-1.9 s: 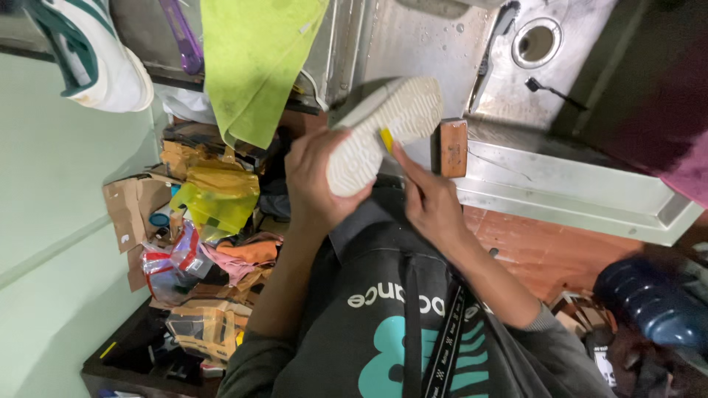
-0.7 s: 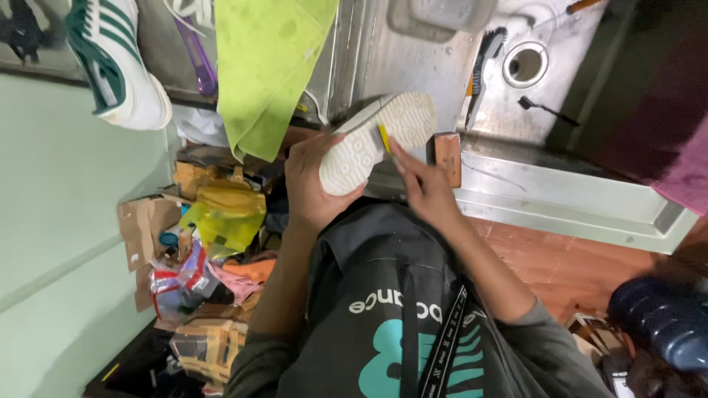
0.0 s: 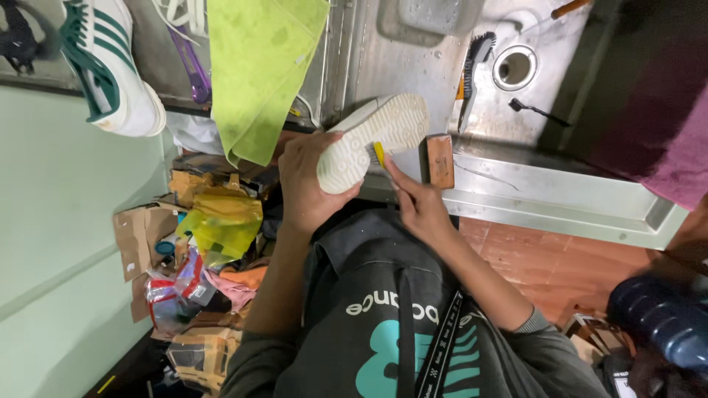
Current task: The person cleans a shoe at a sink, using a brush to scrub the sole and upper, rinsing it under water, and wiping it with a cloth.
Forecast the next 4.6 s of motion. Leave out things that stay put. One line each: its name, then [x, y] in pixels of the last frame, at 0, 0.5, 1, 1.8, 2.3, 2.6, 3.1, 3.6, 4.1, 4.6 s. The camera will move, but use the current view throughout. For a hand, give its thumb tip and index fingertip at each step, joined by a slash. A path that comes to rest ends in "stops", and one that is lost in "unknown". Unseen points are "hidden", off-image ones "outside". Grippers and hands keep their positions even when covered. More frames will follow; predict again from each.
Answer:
yellow toothbrush-style brush: [386, 166] [377, 137] [380, 169] [373, 131] [373, 177] [380, 151] [381, 138] [387, 141] [383, 121] [393, 140]
left hand: [359, 179]/[339, 134] [364, 176]/[342, 134] [361, 175]/[345, 129] [363, 173]/[346, 124] [357, 173]/[336, 125] [359, 176]/[335, 126] [356, 167]/[336, 124] [360, 170]/[334, 118] [349, 174]/[335, 125] [359, 166]/[341, 119]
right hand: [398, 187]/[379, 158] [392, 164]/[380, 131] [395, 200]/[377, 171] [387, 162]/[374, 127] [386, 207]/[369, 179] [396, 182]/[383, 150] [393, 164]/[379, 128] [399, 171]/[388, 135] [396, 156]/[387, 118] [404, 180]/[395, 142]

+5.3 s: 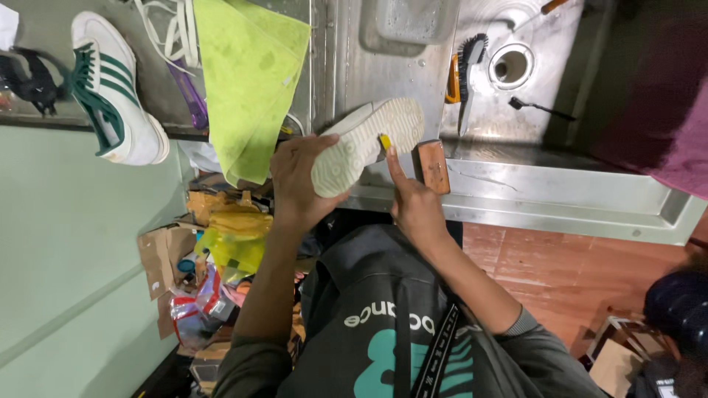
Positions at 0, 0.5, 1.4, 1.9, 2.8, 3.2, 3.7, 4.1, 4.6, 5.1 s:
white sneaker with green stripes: [365, 142] [360, 136] [368, 135] [366, 132] [434, 127] [498, 132] [514, 95] [477, 122] [354, 161] [362, 175]
yellow toothbrush-style brush: [389, 151] [383, 101] [406, 136] [414, 107] [566, 85] [589, 102] [558, 137] [515, 146] [500, 58] outside
left hand: [352, 185]/[333, 138] [341, 186]/[330, 133] [355, 183]/[340, 132] [366, 176]/[341, 120] [387, 157]/[463, 71] [468, 133]/[646, 47] [487, 249]/[427, 173] [468, 214]/[379, 174] [365, 221]/[309, 197] [366, 220]/[339, 171]
right hand: [403, 193]/[390, 155] [392, 144]/[384, 100] [417, 173]/[408, 137] [418, 135]/[417, 96] [492, 165]/[536, 99] [490, 179]/[558, 139] [518, 116]/[537, 108] [477, 145]/[503, 138] [486, 89]/[503, 72] outside

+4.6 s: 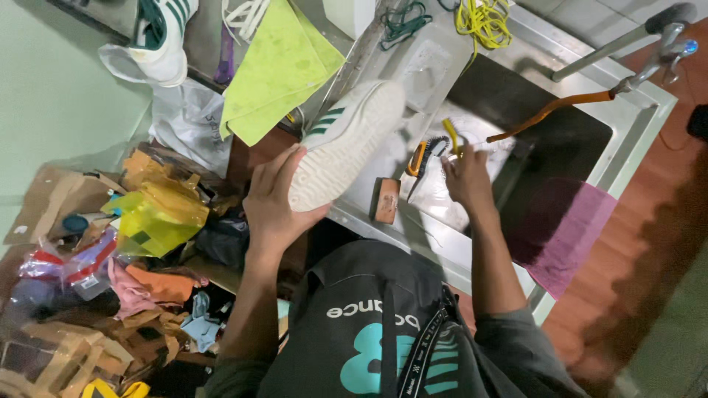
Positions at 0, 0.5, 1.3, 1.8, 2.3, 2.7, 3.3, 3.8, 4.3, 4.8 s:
white sneaker with green stripes: [345, 144] [339, 168] [376, 149] [356, 129] [351, 126] [352, 120] [353, 135] [352, 142] stops
yellow toothbrush-style brush: [455, 144] [438, 74] [411, 176] [380, 146] [403, 118] [386, 122] [403, 108] [401, 114] [408, 116] [396, 124]
left hand: [328, 198]/[303, 150] [324, 207]/[325, 154] [377, 133]/[387, 113] [349, 79]/[358, 87] [342, 78]/[347, 84] [345, 64]/[342, 72] [339, 73]/[340, 89] [335, 86]/[338, 98] [344, 91]/[347, 101] [341, 99]/[344, 105]
right hand: [440, 159]/[454, 154] [453, 78]/[452, 88] [411, 177]/[405, 175] [363, 157]/[367, 142] [392, 122]/[385, 118] [364, 136]/[367, 137] [378, 121]/[371, 125] [382, 132]/[373, 132] [383, 132]/[381, 132] [370, 147]/[366, 143]

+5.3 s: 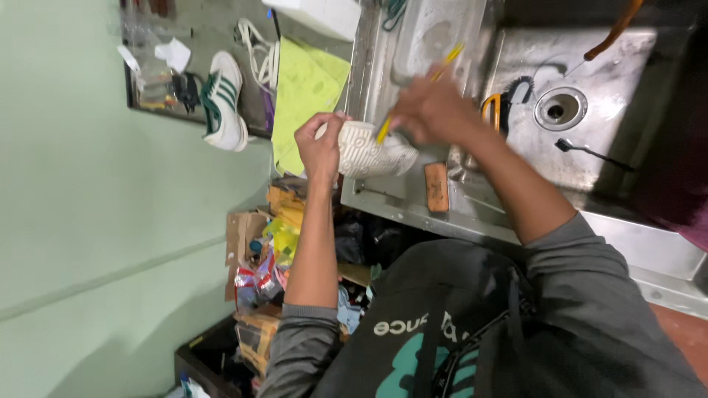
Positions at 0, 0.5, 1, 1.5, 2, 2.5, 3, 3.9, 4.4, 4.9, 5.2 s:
white sneaker with green stripes: [370, 150] [371, 153] [369, 146] [370, 151] [372, 157] [354, 150] [355, 144] [420, 137] [383, 174] [359, 181] [361, 174]
yellow toothbrush-style brush: [416, 94] [411, 99] [401, 103] [400, 108] [402, 109] [387, 128] [384, 132] [466, 118] [439, 168] [437, 180] [426, 173]
left hand: [341, 116]/[347, 118] [342, 119]/[351, 118] [345, 114]/[353, 114] [340, 117]/[354, 121] [342, 126]/[350, 126] [331, 128]/[350, 127] [342, 124]/[355, 124] [384, 69]/[371, 70] [395, 230]/[324, 190] [366, 200]/[335, 181] [375, 193]/[340, 173]
right hand: [390, 125]/[386, 126] [388, 127]/[385, 126] [372, 137]/[376, 137] [378, 144]/[382, 144] [375, 145]/[377, 139] [381, 157]/[385, 162] [361, 170]/[375, 166] [427, 137]/[436, 112] [430, 131]/[425, 154] [433, 189]/[431, 168] [437, 188]/[423, 164]

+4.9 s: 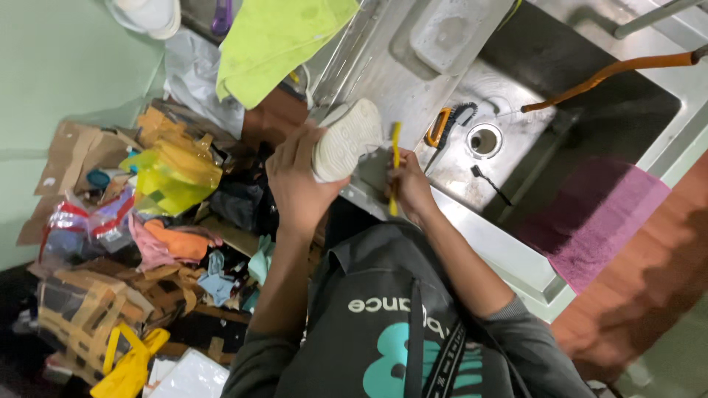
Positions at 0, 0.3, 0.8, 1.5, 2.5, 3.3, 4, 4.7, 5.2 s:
white sneaker with green stripes: [346, 139] [352, 133] [338, 129] [330, 107] [336, 102] [344, 107] [336, 115] [330, 116] [330, 117]
yellow toothbrush-style brush: [395, 166] [397, 156] [363, 134] [371, 143] [369, 134] [365, 120] [356, 133] [363, 132] [361, 110]
left hand: [342, 163]/[321, 129] [357, 159]/[332, 122] [336, 167]/[307, 131] [319, 148]/[300, 101] [316, 138]/[314, 83] [327, 148]/[328, 87] [315, 151]/[307, 96] stops
right hand: [389, 173]/[391, 152] [403, 173]/[399, 146] [377, 163]/[366, 134] [386, 165]/[374, 139] [380, 165]/[371, 133] [375, 155]/[370, 121] [362, 176]/[359, 136] [373, 169]/[367, 132] [370, 148]/[366, 110]

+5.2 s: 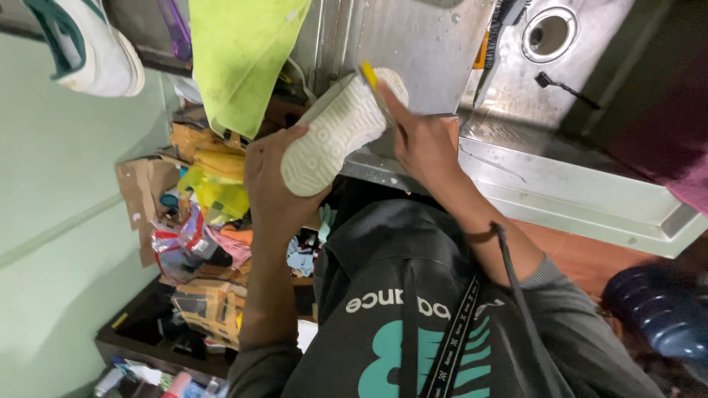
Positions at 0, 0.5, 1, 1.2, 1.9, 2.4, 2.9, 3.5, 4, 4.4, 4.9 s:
white sneaker with green stripes: [341, 130] [343, 122] [343, 125] [344, 131] [338, 121] [338, 119] [332, 115] [328, 111] [328, 113] [323, 114] [319, 111]
yellow toothbrush-style brush: [376, 87] [411, 128] [394, 82] [411, 128] [414, 116] [407, 85] [411, 111] [407, 91] [407, 87] [409, 93] [429, 103]
left hand: [334, 173]/[302, 123] [331, 174]/[299, 131] [332, 175]/[307, 125] [328, 179]/[298, 130] [322, 178]/[293, 123] [322, 174]/[291, 122] [312, 160]/[280, 111] [300, 159]/[270, 100] [300, 161]/[273, 107] [290, 160]/[264, 109] [283, 153]/[258, 106]
right hand: [401, 129]/[382, 86] [429, 165]/[412, 127] [413, 118]/[400, 80] [426, 152]/[412, 116] [431, 149]/[417, 112] [418, 112]/[406, 75] [424, 146]/[413, 113] [421, 125]/[411, 94] [419, 127]/[411, 90] [423, 137]/[414, 96] [440, 134]/[432, 100]

